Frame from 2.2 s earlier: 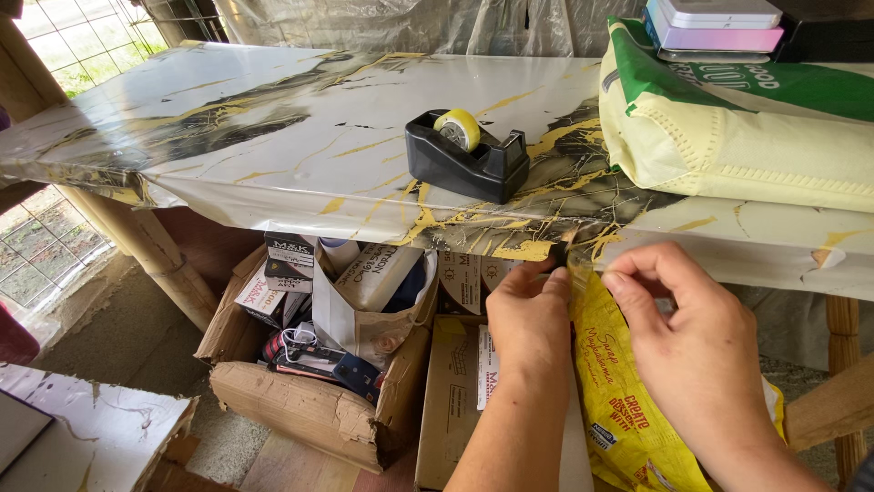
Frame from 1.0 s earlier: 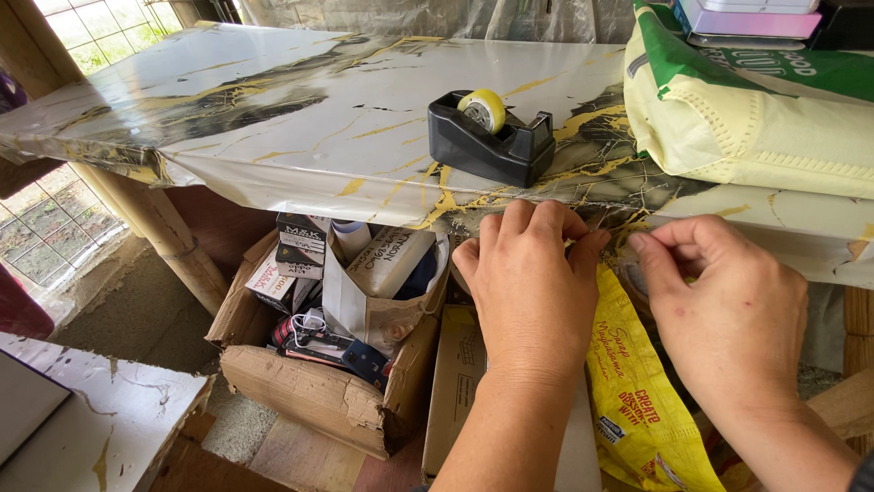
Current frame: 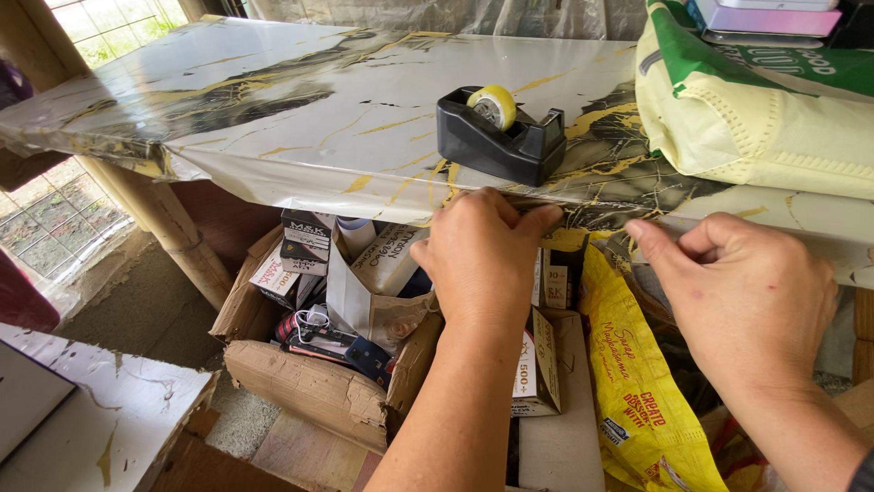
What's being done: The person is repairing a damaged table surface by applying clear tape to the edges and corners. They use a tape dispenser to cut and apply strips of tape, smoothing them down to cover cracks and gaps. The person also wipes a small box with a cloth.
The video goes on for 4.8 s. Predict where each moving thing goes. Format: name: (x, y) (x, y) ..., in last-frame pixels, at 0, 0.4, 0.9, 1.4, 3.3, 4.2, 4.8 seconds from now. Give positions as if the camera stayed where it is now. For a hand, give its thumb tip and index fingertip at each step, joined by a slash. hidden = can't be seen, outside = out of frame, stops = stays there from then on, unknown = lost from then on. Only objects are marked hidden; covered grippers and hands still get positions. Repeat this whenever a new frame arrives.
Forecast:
black tape dispenser: (500, 137) (500, 137) (502, 121) (510, 114) (527, 126) stops
strip of clear tape: hidden hidden hidden (532, 107) outside outside outside
left hand: (560, 211)/(516, 230) (484, 190)/(467, 228) (554, 167)/(412, 55) (548, 176)/(435, 80) outside outside outside
right hand: (636, 227)/(678, 259) (676, 220)/(693, 279) (513, 96)/(518, 109) (524, 91)/(530, 105) outside outside outside

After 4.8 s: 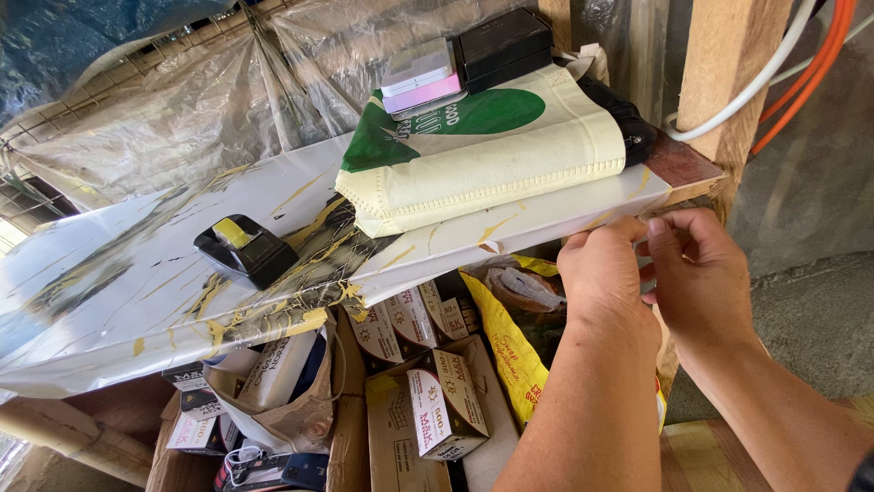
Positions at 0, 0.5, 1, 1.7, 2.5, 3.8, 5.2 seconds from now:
black tape dispenser: (246, 251) (246, 251) (246, 251) (246, 251) (246, 251) (246, 251) (230, 240)
left hand: (638, 221)/(626, 213) (639, 225)/(624, 218) (633, 222)/(621, 214) (636, 221)/(616, 199) (627, 227)/(615, 210) (242, 266)/(220, 259) (278, 265)/(188, 241)
right hand: (652, 223)/(643, 230) (657, 245)/(649, 250) (652, 242)/(646, 250) (655, 215)/(651, 225) (661, 209)/(660, 220) (263, 241)/(272, 225) (267, 230)/(274, 236)

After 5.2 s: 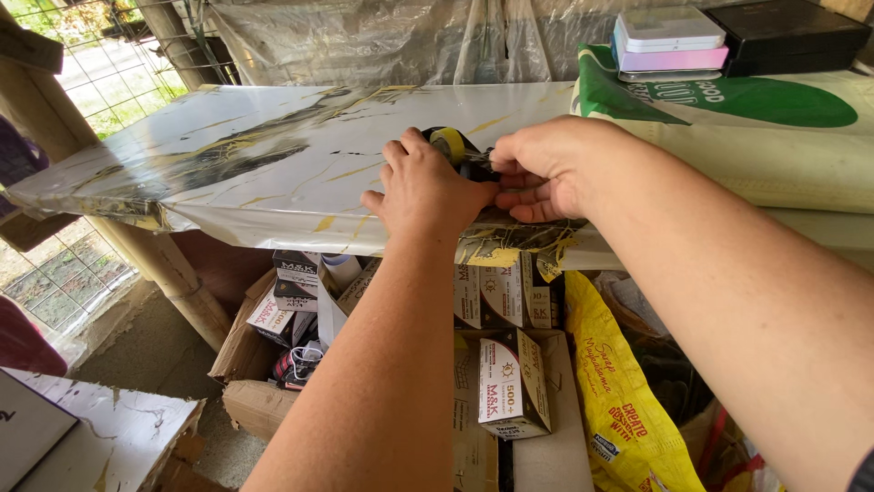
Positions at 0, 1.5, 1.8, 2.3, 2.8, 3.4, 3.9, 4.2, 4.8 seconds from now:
black tape dispenser: (457, 156) (472, 174) (472, 174) (472, 174) (472, 174) (472, 174) (472, 174) (469, 159) (467, 158)
strip of clear tape: (488, 159) (843, 295) (811, 274) (793, 264) hidden hidden hidden hidden hidden
left hand: (494, 198)/(411, 143) (780, 266)/(776, 207) (808, 293)/(776, 218) (801, 274)/(768, 225) (774, 278)/(770, 238) (733, 263)/(757, 219) (491, 210)/(463, 174) (485, 186)/(433, 138) (501, 208)/(412, 125)
right hand: (491, 159)/(495, 168) outside/(833, 285) (815, 272)/(776, 259) (785, 251)/(727, 234) (757, 254)/(701, 251) (787, 310)/(735, 326) (563, 190)/(553, 192) (487, 117)/(491, 149) (476, 133)/(483, 140)

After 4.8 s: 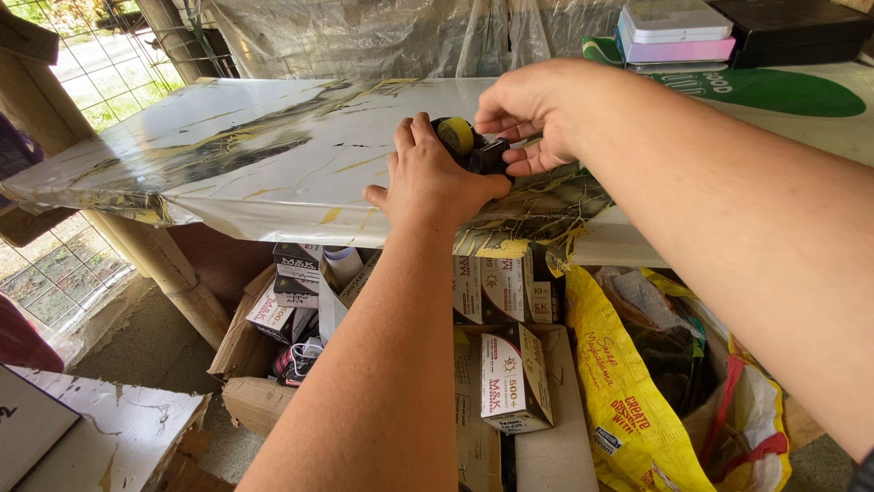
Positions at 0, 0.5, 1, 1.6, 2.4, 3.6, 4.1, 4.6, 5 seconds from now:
black tape dispenser: (468, 148) (473, 146) (469, 179) (469, 179) (469, 179) (469, 179) (469, 179) (474, 159) (477, 154)
strip of clear tape: (488, 134) (502, 144) (540, 267) (582, 278) (568, 257) (562, 253) hidden hidden hidden
left hand: (504, 198)/(412, 114) (506, 196)/(415, 111) (503, 257)/(500, 263) (557, 280)/(569, 260) (563, 280)/(564, 251) (564, 273)/(563, 250) (509, 292)/(527, 299) (467, 164)/(429, 125) (501, 189)/(448, 104)
right hand: (478, 121)/(485, 129) (500, 153)/(514, 165) (566, 280)/(568, 282) (594, 298)/(593, 298) (577, 257)/(574, 256) (575, 271)/(572, 242) (579, 301)/(567, 311) (518, 133)/(514, 130) (475, 126)/(484, 140)

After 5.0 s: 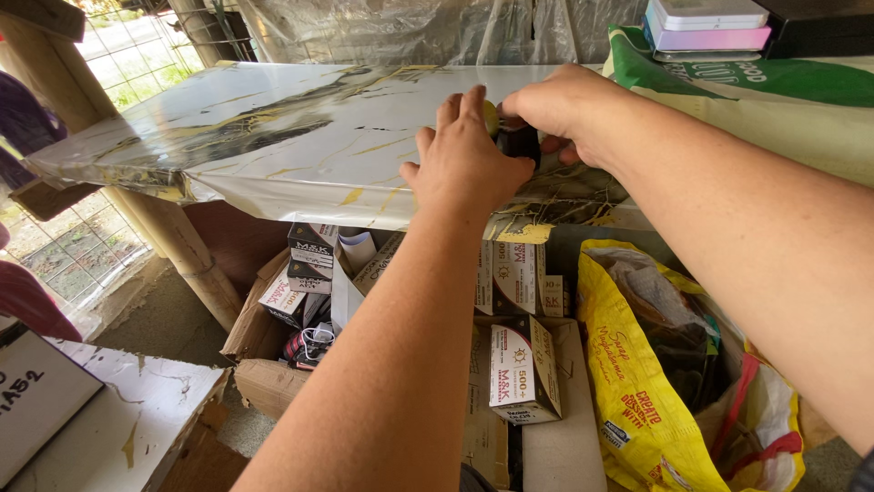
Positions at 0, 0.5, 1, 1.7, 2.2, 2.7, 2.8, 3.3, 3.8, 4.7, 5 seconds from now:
strip of clear tape: hidden (547, 127) (523, 156) outside outside outside outside outside outside outside outside
left hand: (526, 175)/(474, 87) (518, 187)/(469, 84) (518, 190)/(453, 80) outside outside outside outside outside outside outside outside
right hand: (501, 110)/(509, 125) (537, 98)/(544, 109) (528, 151)/(537, 167) outside outside outside outside outside outside outside outside

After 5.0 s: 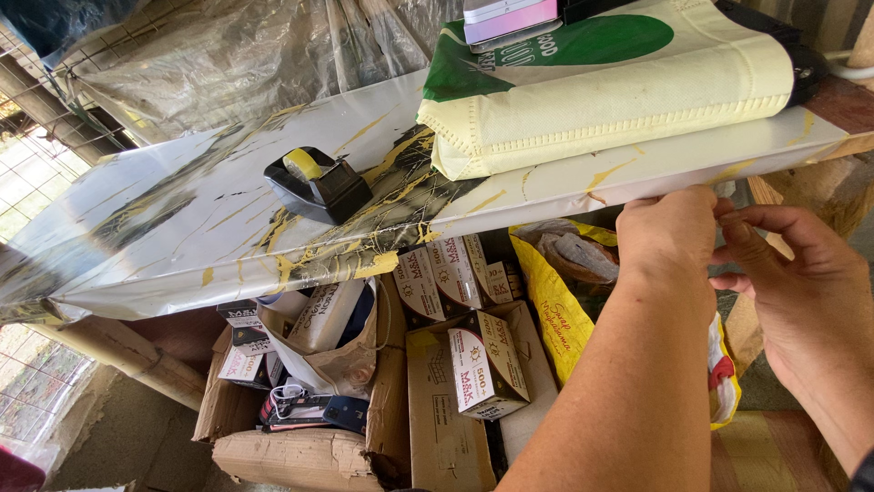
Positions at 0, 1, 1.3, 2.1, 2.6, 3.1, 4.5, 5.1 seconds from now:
strip of clear tape: (724, 202) (721, 201) (733, 188) (701, 197) (686, 193) (662, 200) hidden hidden
strip of clear tape: hidden hidden hidden hidden hidden hidden (328, 156) (346, 165)
left hand: (710, 200)/(705, 187) (711, 199)/(681, 187) (726, 201)/(703, 186) (732, 199)/(657, 172) (702, 202)/(648, 172) (678, 214)/(664, 183) (351, 211)/(265, 157) (357, 215)/(257, 157)
right hand: (734, 229)/(729, 224) (722, 225)/(715, 229) (732, 202)/(732, 203) (724, 173)/(715, 169) (727, 173)/(731, 147) (721, 180)/(715, 138) (314, 150)/(331, 155) (357, 167)/(372, 172)

